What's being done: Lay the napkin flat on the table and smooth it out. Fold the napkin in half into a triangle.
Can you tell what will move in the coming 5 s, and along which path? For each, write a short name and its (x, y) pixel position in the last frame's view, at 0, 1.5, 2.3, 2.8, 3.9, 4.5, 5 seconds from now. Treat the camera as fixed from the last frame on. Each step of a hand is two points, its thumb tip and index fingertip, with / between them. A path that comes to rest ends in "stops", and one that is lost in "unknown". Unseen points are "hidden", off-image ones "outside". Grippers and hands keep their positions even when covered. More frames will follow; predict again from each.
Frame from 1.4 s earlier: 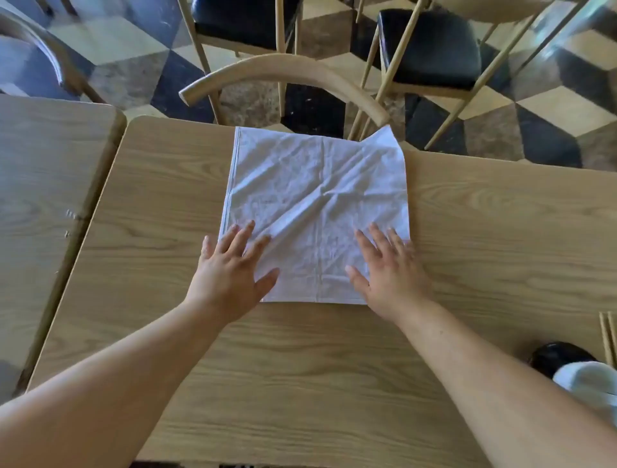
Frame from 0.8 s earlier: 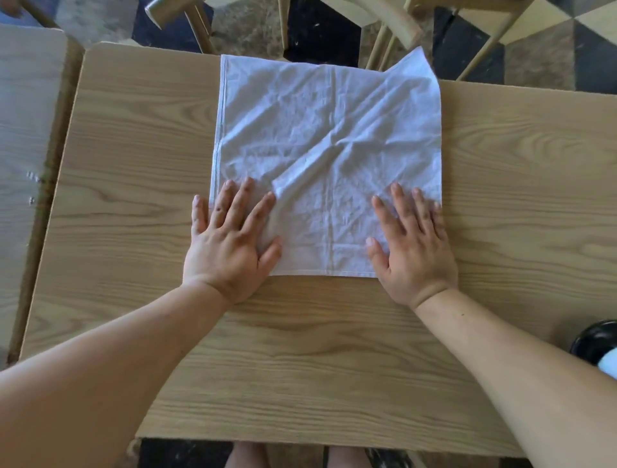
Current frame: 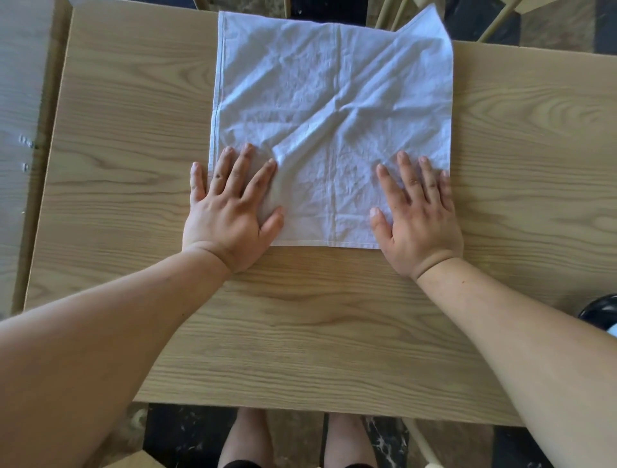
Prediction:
white cloth napkin: (334, 133) (324, 258) (328, 261) (329, 261) (300, 236) (270, 209) (261, 207)
left hand: (280, 205)/(268, 157) (260, 347)/(249, 292) (266, 347)/(249, 292) (261, 319)/(243, 286) (208, 256)/(206, 215) (194, 245)/(199, 222) (206, 252)/(201, 212)
right hand: (378, 207)/(387, 164) (366, 357)/(380, 309) (443, 415)/(430, 398) (441, 401)/(429, 383) (332, 245)/(333, 246) (234, 96)/(241, 106) (216, 93)/(231, 90)

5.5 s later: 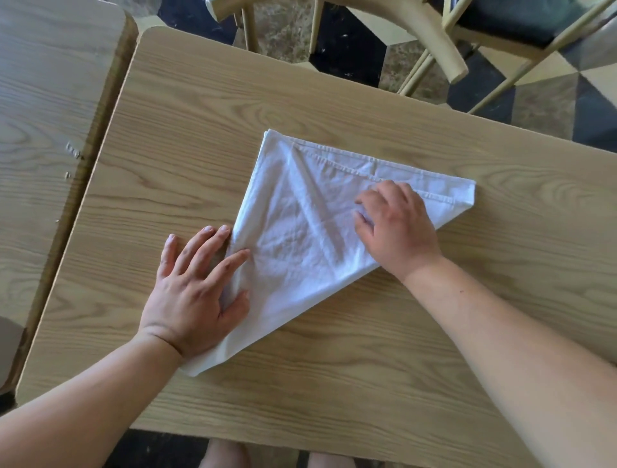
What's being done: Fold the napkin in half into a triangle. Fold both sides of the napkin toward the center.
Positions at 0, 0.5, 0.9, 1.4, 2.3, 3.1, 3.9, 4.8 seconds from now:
white cloth napkin: (310, 232) (320, 228) (298, 239) (269, 258) (265, 266) (262, 295) (236, 276) (240, 243)
left hand: (243, 290)/(238, 253) (246, 293)/(241, 251) (235, 281)/(234, 249) (198, 260)/(226, 242) (229, 310)/(188, 292) (204, 333)/(194, 319) (204, 303)/(214, 278) (202, 265)/(205, 246)
right hand: (363, 214)/(367, 206) (441, 202)/(469, 209) (363, 239)/(361, 233) (238, 348)/(235, 339) (256, 359)/(258, 343) (277, 380)/(262, 365) (242, 299)/(251, 301) (230, 187)/(234, 178)

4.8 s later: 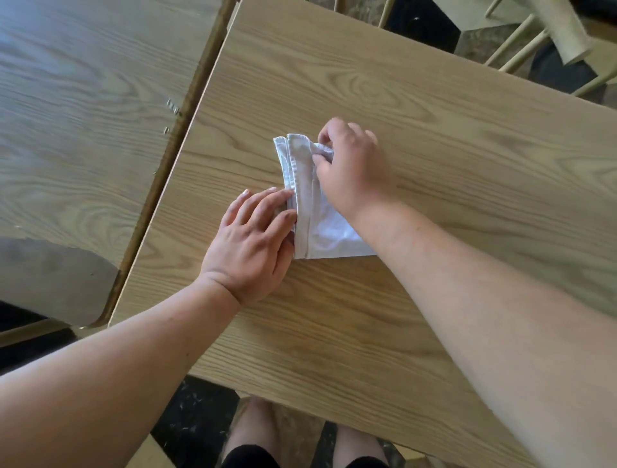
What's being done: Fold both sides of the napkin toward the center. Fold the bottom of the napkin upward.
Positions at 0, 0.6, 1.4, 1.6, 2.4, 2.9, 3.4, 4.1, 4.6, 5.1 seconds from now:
white cloth napkin: (323, 214) (335, 204) (325, 198) (328, 189) (342, 217) (339, 244) (396, 265) (404, 291) (412, 267) (411, 250)
left hand: (286, 231)/(289, 212) (286, 232)/(288, 216) (418, 232)/(422, 197) (422, 235)/(423, 190) (343, 186)/(329, 150) (314, 224)/(291, 214) (363, 272)/(356, 271) (342, 297)/(363, 275) (368, 313)/(381, 266) (383, 242)/(359, 263)
right hand: (321, 156)/(325, 147) (325, 236)/(338, 194) (414, 245)/(426, 210) (409, 244)/(425, 206) (414, 242)/(428, 208) (412, 245)/(426, 209) (419, 294)/(429, 256) (406, 331)/(395, 311) (421, 316)/(426, 319) (409, 230)/(430, 244)

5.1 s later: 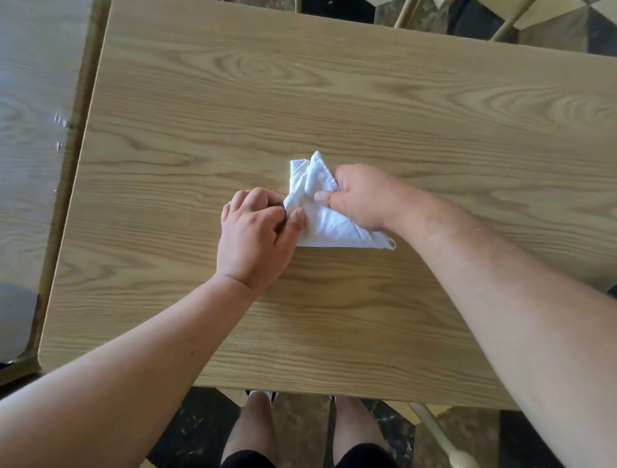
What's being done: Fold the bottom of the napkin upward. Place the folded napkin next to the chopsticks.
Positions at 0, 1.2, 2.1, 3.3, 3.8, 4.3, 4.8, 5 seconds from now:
white cloth napkin: (323, 212) (323, 214) (334, 233) (331, 226) (343, 215) (345, 212) (325, 228) (325, 228)
left hand: (294, 210)/(279, 236) (299, 218)/(281, 220) (357, 207)/(362, 169) (290, 230)/(277, 189) (274, 237)/(274, 195) (284, 244)/(273, 197) (289, 243)/(273, 200) (292, 243)/(276, 201)
right hand: (317, 193)/(338, 202) (359, 238)/(373, 202) (361, 235)/(375, 202) (374, 196)/(408, 153) (279, 229)/(283, 190) (278, 237)/(288, 187) (358, 198)/(363, 161) (359, 198)/(364, 160)

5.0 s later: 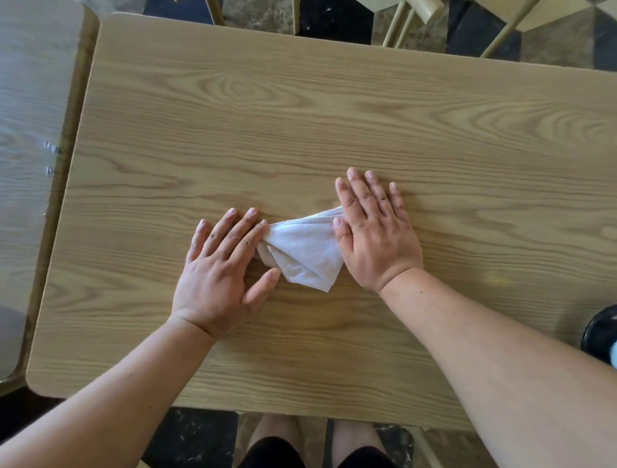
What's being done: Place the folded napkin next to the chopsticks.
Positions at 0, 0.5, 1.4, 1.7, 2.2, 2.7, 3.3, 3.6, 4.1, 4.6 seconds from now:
white cloth napkin: (307, 248) (268, 236) (316, 250) (327, 252) (417, 240) (563, 231) outside outside outside outside
left hand: (272, 264)/(259, 221) (360, 222)/(348, 180) (309, 245)/(284, 225) (310, 261)/(303, 261) (415, 266)/(411, 270) (569, 261)/(553, 265) outside outside outside outside
right hand: (341, 217)/(346, 179) (343, 223)/(348, 184) (337, 218)/(344, 182) (357, 221)/(376, 178) (427, 254)/(433, 258) (576, 241)/(578, 239) outside outside outside outside

